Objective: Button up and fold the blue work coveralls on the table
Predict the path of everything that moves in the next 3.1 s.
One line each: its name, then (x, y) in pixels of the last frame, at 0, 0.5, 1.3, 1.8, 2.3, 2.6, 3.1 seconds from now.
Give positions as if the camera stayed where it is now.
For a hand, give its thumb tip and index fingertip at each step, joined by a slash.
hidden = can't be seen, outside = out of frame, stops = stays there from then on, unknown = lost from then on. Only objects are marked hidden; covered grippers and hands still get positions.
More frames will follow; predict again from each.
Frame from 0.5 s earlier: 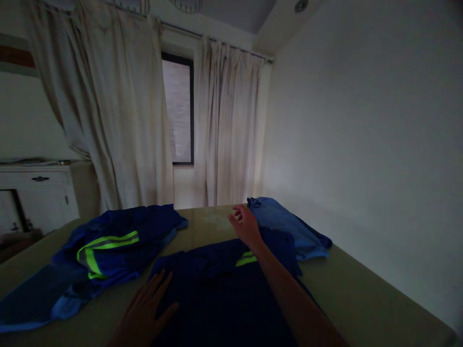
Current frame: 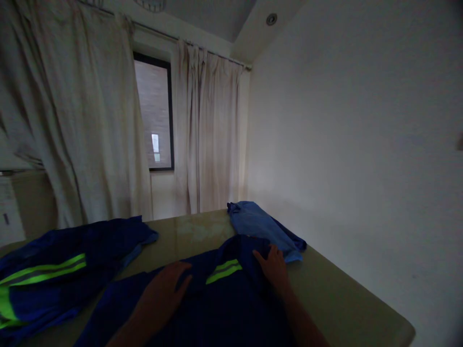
dark blue work jacket with reflective stripes: (210, 304) (191, 304) (184, 326) (184, 322) (177, 329) (176, 336) outside
left hand: (186, 275)/(191, 267) (221, 260)/(222, 253) (233, 267)/(237, 252) (241, 274)/(247, 258) (243, 273)/(241, 260) (235, 270)/(235, 264) (224, 315)/(224, 293)
right hand: (256, 251)/(266, 245) (263, 247)/(264, 237) (265, 246)/(266, 247) unknown

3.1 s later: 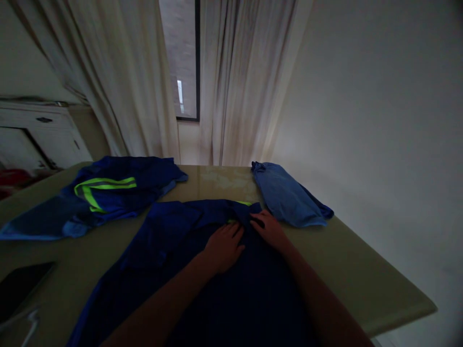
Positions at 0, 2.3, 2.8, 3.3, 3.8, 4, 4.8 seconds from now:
dark blue work jacket with reflective stripes: (203, 275) (205, 273) (208, 249) (206, 279) (210, 270) (206, 270) (199, 261)
right hand: (252, 221)/(249, 214) (326, 247)/(315, 248) (284, 260)/(283, 246) (282, 276)/(265, 251) (279, 228)/(276, 226) (278, 230)/(276, 221) (264, 215)/(267, 218)

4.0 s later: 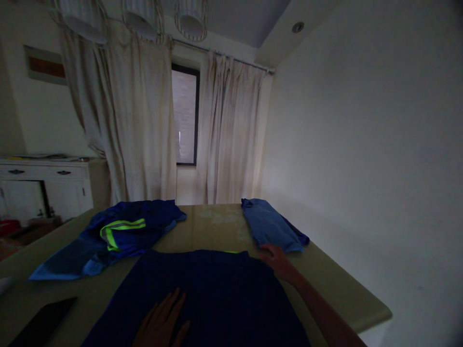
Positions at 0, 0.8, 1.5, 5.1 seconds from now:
dark blue work jacket with reflective stripes: (204, 297) (197, 289) (195, 284) (272, 227)
dark blue work jacket with reflective stripes: (133, 226) (133, 226) (133, 226) (191, 260)
left hand: (186, 323)/(187, 295) (127, 270)/(127, 272) (124, 257)/(126, 260) (168, 295)/(169, 273)
right hand: (261, 254)/(260, 248) (250, 242)/(253, 245) (256, 243)/(255, 237) (224, 243)/(220, 236)

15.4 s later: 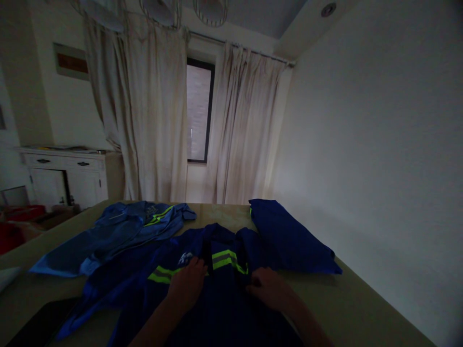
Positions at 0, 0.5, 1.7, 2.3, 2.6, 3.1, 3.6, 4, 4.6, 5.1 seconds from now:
dark blue work jacket with reflective stripes: (210, 291) (205, 288) (215, 277) (212, 277) (209, 281) (210, 282) (206, 288) stops
left hand: (201, 267)/(206, 268) (191, 262)/(194, 263) (211, 262)/(211, 250) (204, 276)/(212, 262) (210, 274)/(206, 266) (208, 269)/(212, 268) (207, 268)/(214, 259) (208, 264)/(209, 268) (208, 265)/(214, 263) (208, 263)/(208, 270)
right hand: (252, 286)/(253, 289) (223, 270)/(231, 269) (230, 238)/(229, 232) (228, 271)/(222, 261) (222, 278)/(220, 270) (217, 269)/(218, 267) (215, 266)/(214, 268) (218, 265)/(211, 263) (221, 260)/(218, 261) (212, 268)/(213, 266)

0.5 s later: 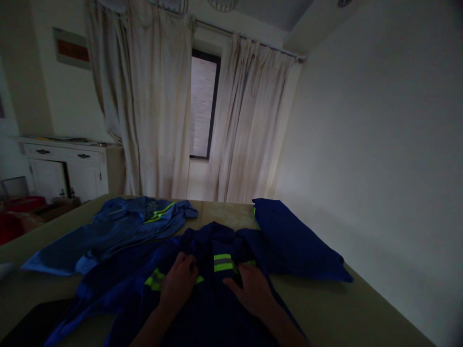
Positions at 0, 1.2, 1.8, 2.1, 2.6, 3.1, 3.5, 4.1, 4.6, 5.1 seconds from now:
dark blue work jacket with reflective stripes: (207, 291) (216, 279) (214, 280) (211, 284) (212, 285) (208, 292) (208, 292) (209, 293) stops
left hand: (193, 263)/(196, 264) (213, 263)/(213, 251) (206, 278)/(214, 263) (211, 276)/(207, 267) (210, 271)/(214, 270) (209, 270)/(216, 261) (210, 266)/(211, 269) (211, 267)/(216, 265) (210, 265)/(210, 272) (211, 265)/(211, 271)
right hand: (227, 273)/(234, 272) (233, 238)/(232, 232) (231, 273)/(225, 263) (225, 281)/(222, 273) (219, 271)/(220, 268) (218, 268)/(216, 271) (221, 268)/(214, 265) (224, 263)/(221, 263) (215, 271)/(215, 268) (218, 268)/(213, 269)

